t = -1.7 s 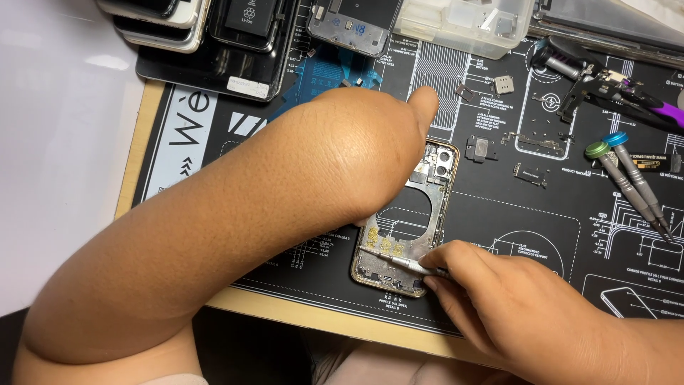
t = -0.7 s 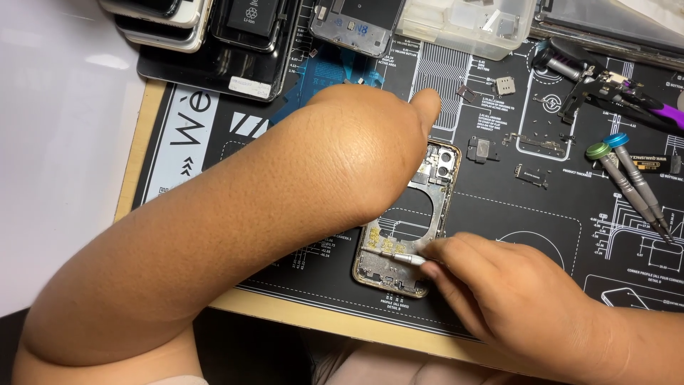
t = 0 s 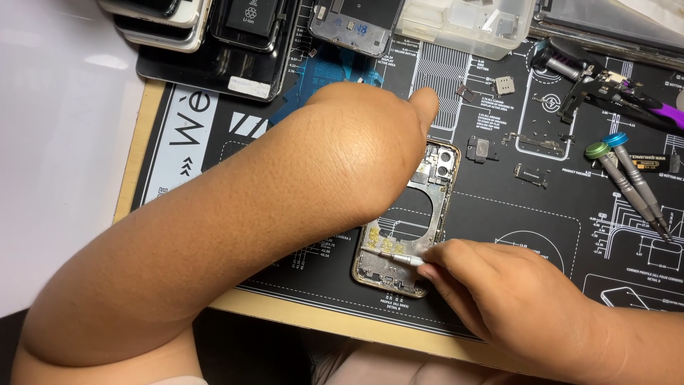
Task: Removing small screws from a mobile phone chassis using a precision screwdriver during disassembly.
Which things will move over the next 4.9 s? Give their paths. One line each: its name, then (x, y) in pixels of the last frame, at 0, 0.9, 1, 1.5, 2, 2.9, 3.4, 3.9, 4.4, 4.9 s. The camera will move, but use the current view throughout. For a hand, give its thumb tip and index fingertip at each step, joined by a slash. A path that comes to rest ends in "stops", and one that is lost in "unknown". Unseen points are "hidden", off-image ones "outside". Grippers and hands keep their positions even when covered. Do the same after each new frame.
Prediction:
open phone chassis: (407, 218) (407, 217) (408, 217) (407, 217) (408, 217) (410, 216) (409, 216) (411, 217) (410, 217) (434, 222)
silver precision screwdriver: (417, 261) (416, 261) (417, 261) (416, 259) (417, 259) (444, 267) (447, 250) (443, 254) (442, 255) (650, 179)
left hand: (344, 213)/(404, 112) (347, 212)/(402, 112) (346, 213)/(405, 108) (346, 211)/(403, 113) (344, 211)/(404, 109) (377, 155)/(398, 123) (377, 150)/(399, 128) (380, 147)/(400, 128) (378, 150)/(399, 130) (396, 147)/(421, 126)
right hand: (428, 279)/(433, 262) (423, 279)/(449, 274) (427, 278)/(456, 284) (423, 274)/(461, 284) (421, 270)/(464, 283) (445, 268)/(460, 266) (451, 257)/(456, 248) (450, 263)/(448, 252) (447, 263)/(446, 253) (577, 161)/(609, 195)

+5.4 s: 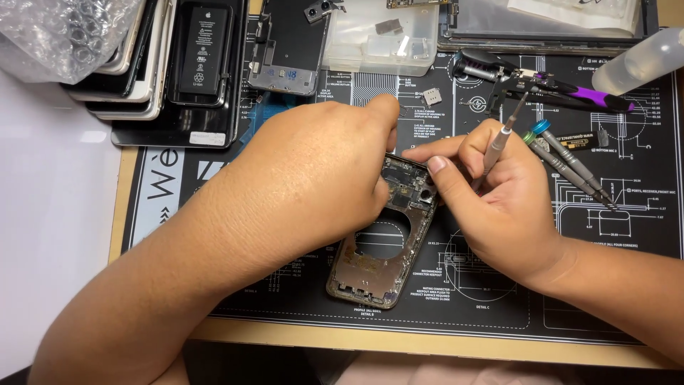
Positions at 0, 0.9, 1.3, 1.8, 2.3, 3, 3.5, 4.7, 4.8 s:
open phone chassis: (385, 230) (397, 238) (399, 240) (400, 248) (401, 251) (401, 253) (399, 252) (390, 241) (390, 241)
silver precision screwdriver: (495, 150) (503, 160) (503, 163) (502, 165) (500, 168) (500, 169) (500, 168) (496, 162) (497, 160)
left hand: (362, 176)/(373, 143) (392, 180)/(395, 158) (401, 185)/(399, 162) (409, 191)/(404, 170) (414, 194)/(403, 174) (420, 195)/(404, 178) (414, 193)/(401, 174) (376, 221)/(357, 208) (377, 220)/(362, 207)
right hand: (436, 159)/(478, 180) (437, 172)/(475, 185) (441, 168)/(476, 189) (441, 174)/(474, 191) (440, 176)/(471, 194) (439, 176)/(470, 195) (439, 176)/(470, 194) (434, 175)/(474, 193) (435, 176)/(476, 191)

